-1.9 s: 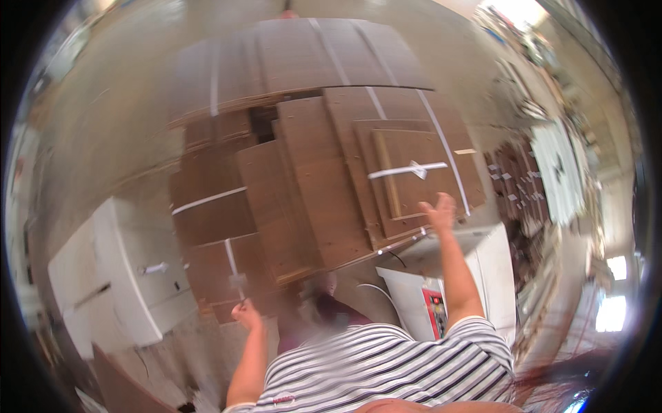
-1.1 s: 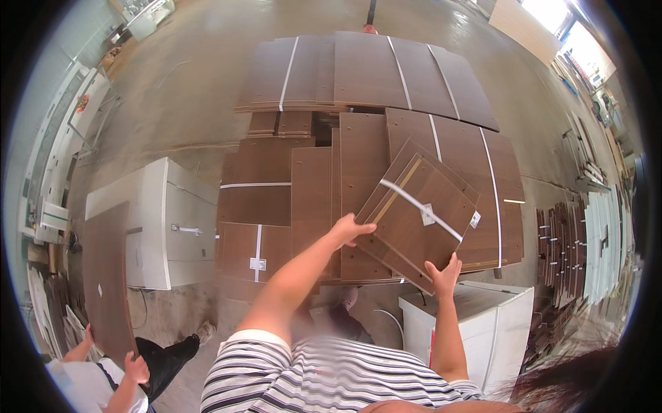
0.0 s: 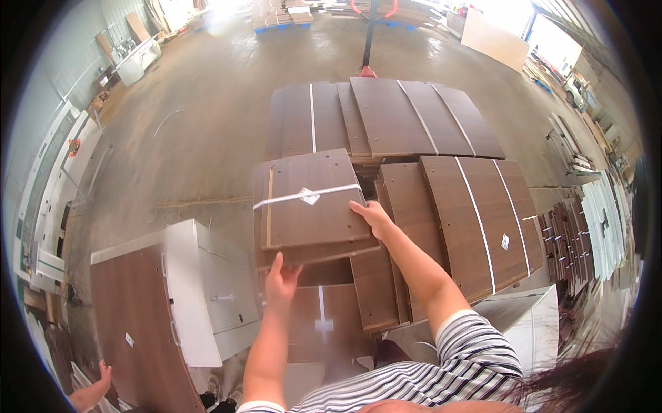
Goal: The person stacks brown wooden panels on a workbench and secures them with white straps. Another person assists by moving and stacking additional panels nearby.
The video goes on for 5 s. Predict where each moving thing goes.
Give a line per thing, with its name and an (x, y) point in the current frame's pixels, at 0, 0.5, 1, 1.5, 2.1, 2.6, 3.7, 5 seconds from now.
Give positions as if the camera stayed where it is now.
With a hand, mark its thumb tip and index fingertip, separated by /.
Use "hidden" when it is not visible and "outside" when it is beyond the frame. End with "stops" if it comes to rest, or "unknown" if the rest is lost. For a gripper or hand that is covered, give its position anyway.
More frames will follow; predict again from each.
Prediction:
strapped bundle of small square brown panels: (311, 204) (312, 176) (316, 123) (316, 123) hidden hidden hidden hidden
left hand: (277, 257)/(279, 252) (289, 212)/(288, 212) (332, 162)/(331, 162) (408, 325)/(415, 310) (375, 367)/(377, 362) (475, 391)/(483, 386) (519, 304)/(521, 299) outside
right hand: (352, 204)/(352, 211) (428, 222)/(441, 202) (429, 231)/(443, 211) (415, 253)/(427, 235) (414, 405)/(414, 403) outside outside outside

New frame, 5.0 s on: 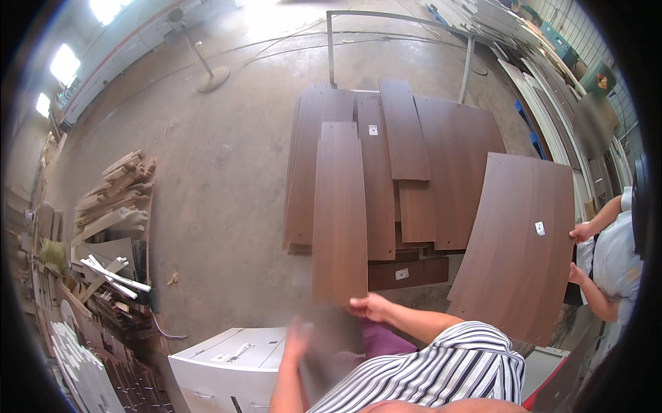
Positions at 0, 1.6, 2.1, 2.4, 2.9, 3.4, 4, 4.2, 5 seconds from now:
long narrow brown panel: (339, 215) outside stops
medium-length narrow brown panel: (404, 130) (404, 130) (404, 130) (409, 135) (410, 138) (413, 213) (267, 353) outside outside
left hand: (311, 328)/(300, 321) outside (334, 376)/(318, 367) (341, 378)/(330, 371) (339, 358)/(332, 357) (342, 299)/(352, 300) (316, 400)/(311, 385) outside outside
right hand: (353, 301)/(348, 297) (301, 384)/(305, 376) (400, 226)/(399, 230) (413, 186)/(428, 183) (424, 188)/(432, 188) (414, 296)/(407, 292) (368, 380)/(347, 371) outside/(320, 410) (330, 317)/(333, 318)

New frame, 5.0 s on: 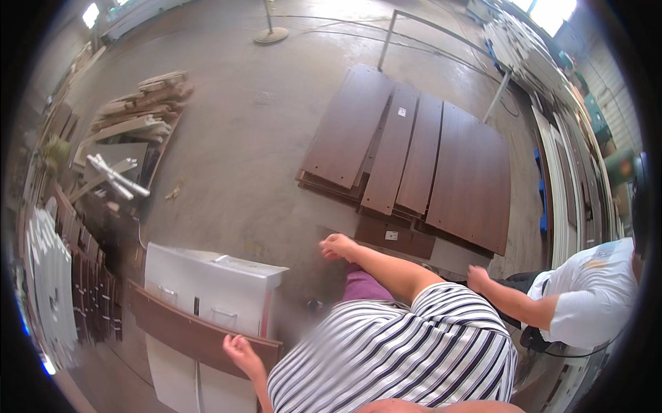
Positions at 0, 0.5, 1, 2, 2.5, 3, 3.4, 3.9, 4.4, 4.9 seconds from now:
wide brown panels: (349, 126) (350, 128) (350, 131) (357, 145) (392, 143) stops
short slotted brown panel with label: (394, 237) (394, 237) (394, 237) (394, 237) (394, 237) (394, 238) (388, 240) (276, 260) (195, 344) (196, 336)
left hand: (242, 340)/(230, 335) (305, 330)/(295, 324) (299, 317)/(292, 313) (306, 299)/(303, 299) (303, 305)/(301, 305) (307, 327)/(305, 327) (315, 327)/(313, 327) (313, 288)/(299, 283) (210, 353)/(202, 356) (240, 353)/(241, 358)
right hand: (320, 243)/(322, 247) (347, 190)/(352, 197) (347, 188)/(350, 194) (371, 212)/(361, 214) (425, 182)/(418, 192) (400, 261)/(407, 233) (398, 267)/(402, 239) (314, 285)/(301, 240) (247, 347)/(234, 330) (267, 344)/(271, 324)

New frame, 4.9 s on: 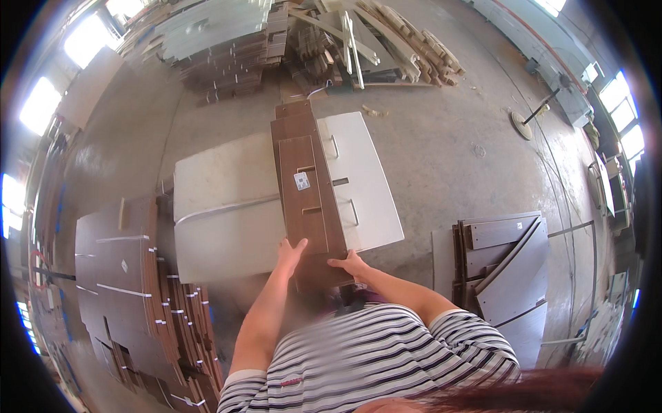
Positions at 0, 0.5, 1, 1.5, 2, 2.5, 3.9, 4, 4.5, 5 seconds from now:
long narrow brown panel: (307, 196) (324, 213) (323, 205) (323, 205) (323, 205) (323, 205) (323, 205) (323, 205) (323, 205) (328, 215)
medium-length narrow brown panel: (307, 194) (324, 213) (323, 207) (323, 207) (323, 207) (323, 207) (323, 207) (323, 207) (323, 207) (328, 218)
short slotted brown panel with label: (305, 190) (322, 216) stops
white plastic strap: (223, 208) (223, 208) (223, 208) (233, 206) (248, 180) (288, 175) (276, 197) (275, 198) (305, 197) (305, 197)
left hand: (304, 240)/(290, 240) (319, 267)/(307, 262) (213, 202)/(212, 203) (236, 206)/(238, 211) (229, 178)/(235, 178) (168, 178)/(168, 166) (176, 203)/(171, 184) (169, 214)/(167, 199) (279, 260)/(269, 254) (317, 325)/(311, 318)
right hand: (329, 261)/(342, 256) (355, 286)/(364, 279) (378, 268)/(382, 266) (319, 201)/(315, 187) (394, 237)/(394, 231) (369, 161)/(370, 165) (339, 180)/(340, 175) (341, 186)/(345, 174) (361, 261)/(369, 253) (352, 275)/(368, 264)

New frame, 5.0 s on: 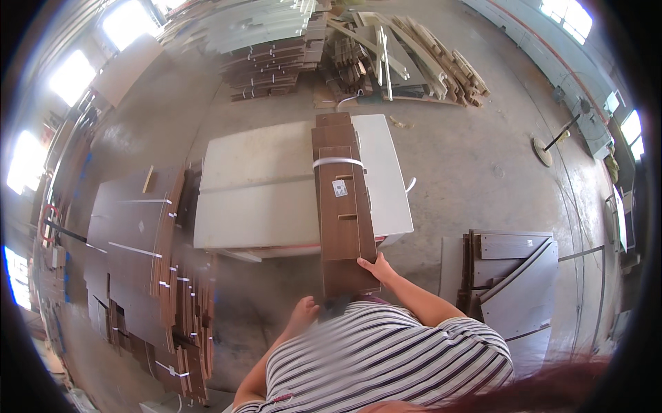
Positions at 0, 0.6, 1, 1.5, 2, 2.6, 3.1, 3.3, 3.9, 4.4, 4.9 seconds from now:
long narrow brown panel: (342, 199) (343, 207) (345, 201) (342, 203) (337, 192) (332, 165) stops
medium-length narrow brown panel: (342, 201) (342, 207) (345, 201) (341, 204) (337, 193) (333, 165) stops
short slotted brown panel with label: (340, 198) (339, 206) (342, 201) (338, 205) (334, 184) (331, 161) stops
white plastic strap: (338, 161) (338, 161) (338, 161) (338, 161) (327, 148) (326, 127) stops
white plastic strap: hidden hidden hidden hidden hidden (243, 195) (246, 192) (245, 177) (289, 151) (288, 140) (302, 127)
left hand: (318, 306)/(314, 300) (319, 309)/(319, 306) (314, 310)/(316, 308) (308, 313)/(311, 313) (323, 272)/(328, 273) (285, 225)/(285, 228) (235, 193)/(241, 196) (229, 176)/(234, 176) (180, 117)/(184, 112) (190, 86)/(191, 80) (227, 111)/(233, 111)
right hand: (359, 261)/(376, 255) (367, 253)/(379, 226) (372, 246)/(374, 245) (376, 248)/(373, 252) (368, 241)/(366, 250) (365, 233)/(376, 235) (372, 234)/(383, 236) (376, 223)/(383, 222) (399, 165)/(399, 165) (379, 172)/(377, 169) (384, 190)/(389, 183)

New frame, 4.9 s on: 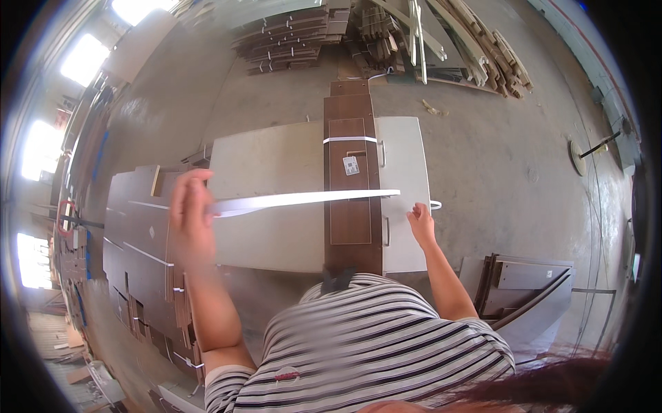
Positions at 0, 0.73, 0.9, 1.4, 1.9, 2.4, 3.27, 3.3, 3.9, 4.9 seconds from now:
long narrow brown panel: (352, 176) (352, 176) (352, 176) (358, 185) (346, 161) (363, 178) (310, 282) (309, 287) (231, 372) (158, 365)
medium-length narrow brown panel: (352, 178) (352, 178) (352, 178) (357, 185) (346, 162) (362, 179) (309, 284) (308, 289) (231, 374) (157, 366)
short slotted brown panel with label: (350, 180) (350, 180) (350, 180) (355, 182) (349, 161) (362, 175) (309, 278) (308, 284) (231, 378) (153, 366)
white plastic strap: (350, 138) (350, 138) (350, 138) (350, 138) (350, 138) (350, 138) (337, 206) (335, 212) (227, 320) (157, 346)
white plastic strap: (300, 198) (352, 183) (352, 183) (352, 183) (352, 183) (352, 183) (324, 260) (324, 265) (254, 363) (174, 362)
left hand: (197, 183)/(207, 174) (328, 284)/(319, 277) (329, 291)/(325, 287) (270, 325)/(282, 317) outside (264, 403)/(279, 390) (277, 341)/(288, 334) (276, 346)/(287, 339) outside/(284, 411) (195, 396)/(205, 389)
right hand: (408, 213)/(416, 204) (401, 250)/(403, 248) (392, 256)/(397, 257) (386, 243)/(391, 239) (388, 231)/(391, 228) (390, 235)/(383, 233) (345, 231)/(337, 240) (338, 233)/(330, 241) (229, 340)/(232, 343) (159, 346)/(166, 347)

